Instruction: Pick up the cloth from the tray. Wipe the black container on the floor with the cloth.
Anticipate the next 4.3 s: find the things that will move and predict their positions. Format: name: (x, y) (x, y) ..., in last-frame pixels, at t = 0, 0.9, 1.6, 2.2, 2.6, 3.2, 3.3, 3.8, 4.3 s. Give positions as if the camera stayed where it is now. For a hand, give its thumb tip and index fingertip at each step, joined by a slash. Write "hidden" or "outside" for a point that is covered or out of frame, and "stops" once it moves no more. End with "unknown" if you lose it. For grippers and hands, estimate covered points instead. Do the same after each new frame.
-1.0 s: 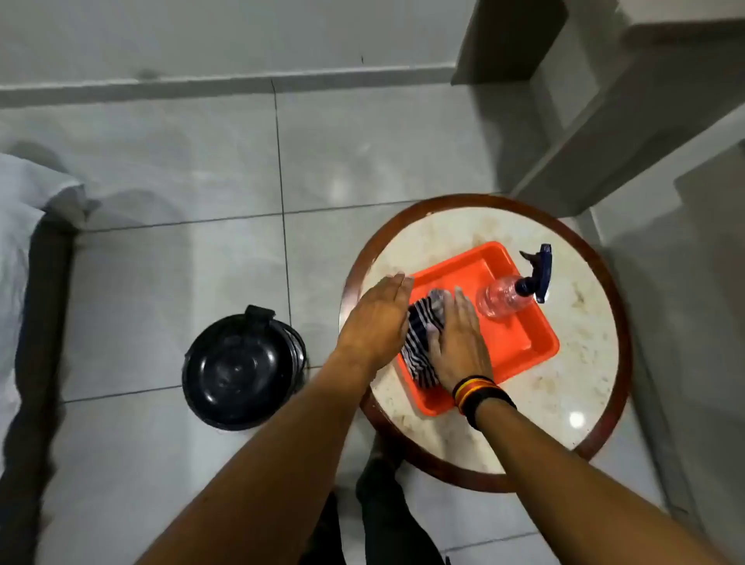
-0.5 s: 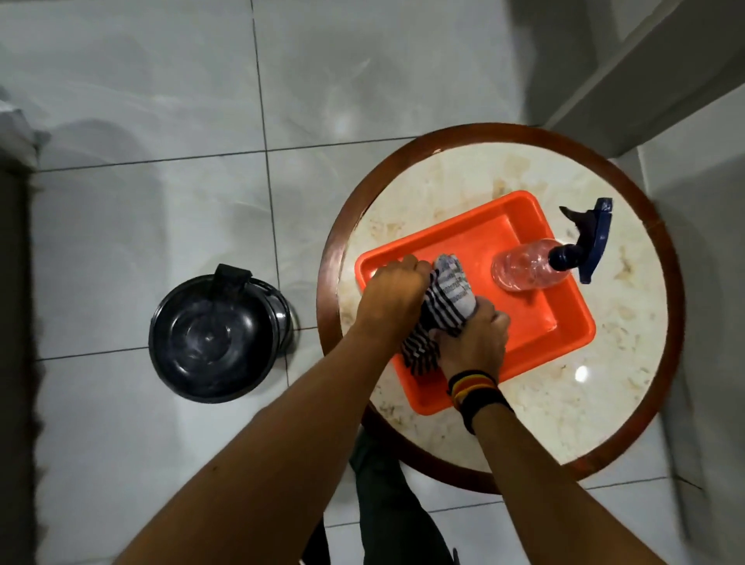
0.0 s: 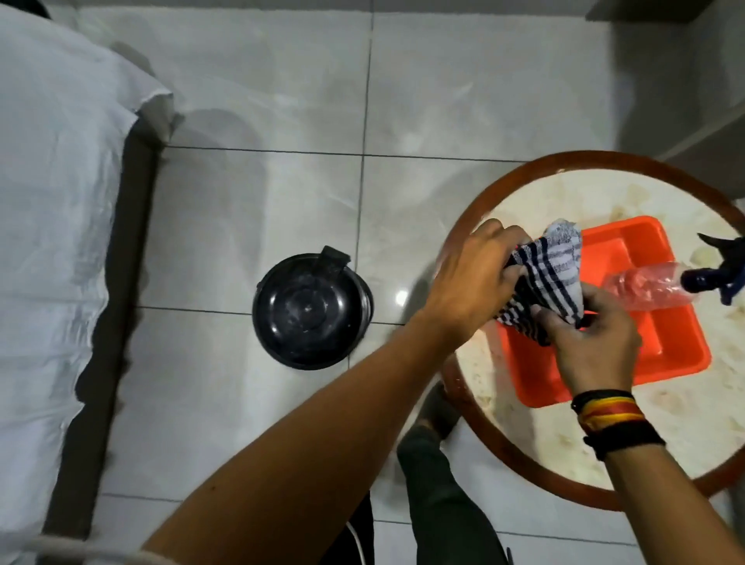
black and white striped cloth: (544, 283) (315, 306) (291, 283) (327, 304) (283, 283) (303, 291) (323, 299) (324, 298) (332, 281)
left hand: (517, 263)/(523, 237) (311, 341)/(265, 313) (328, 344)/(263, 312) stops
right hand: (537, 311)/(555, 287) (315, 314)/(331, 282) (273, 303)/(268, 277) (313, 324)/(323, 295) (267, 299)/(259, 278) (300, 310)/(287, 289) (322, 316)/(313, 295) (316, 317)/(313, 291) (323, 294)/(328, 270)

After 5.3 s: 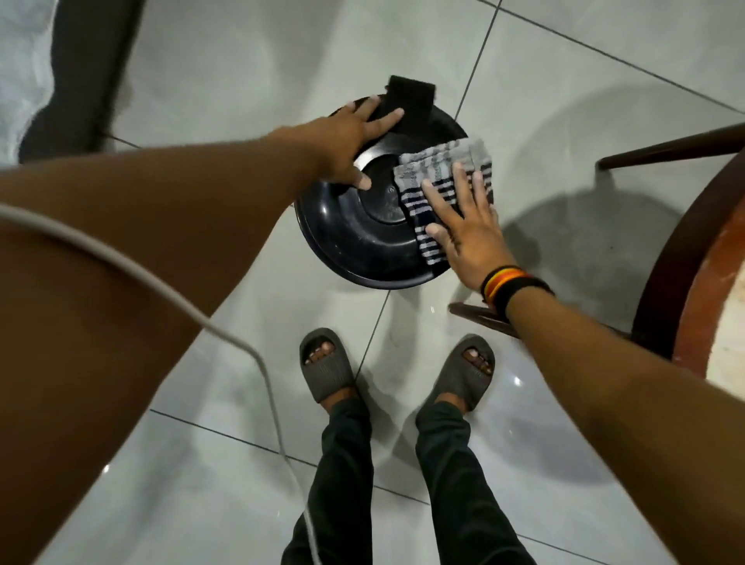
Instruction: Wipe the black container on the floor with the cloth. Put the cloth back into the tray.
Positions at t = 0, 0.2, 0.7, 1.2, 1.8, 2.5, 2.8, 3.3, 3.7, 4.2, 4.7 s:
black and white striped cloth: (445, 198) (429, 148) (418, 150) (395, 240) (446, 167) (388, 240) (443, 182) (393, 217) (386, 213) (417, 258) outside
left hand: (364, 185)/(399, 103) (369, 203)/(355, 115) (352, 252)/(360, 105) (348, 249)/(357, 104) (357, 252)/(358, 103) (321, 243)/(354, 101) (330, 248)/(357, 102) (330, 244)/(354, 99) (334, 204)/(336, 183) (401, 232)/(377, 235) outside
right hand: (431, 221)/(429, 182) (429, 174)/(412, 132) (421, 173)/(403, 133) (366, 291)/(363, 230) (430, 185)/(442, 146) (407, 292)/(364, 235) (421, 197)/(431, 158) (361, 253)/(358, 202) (414, 216)/(458, 185) (441, 257)/(456, 268) outside

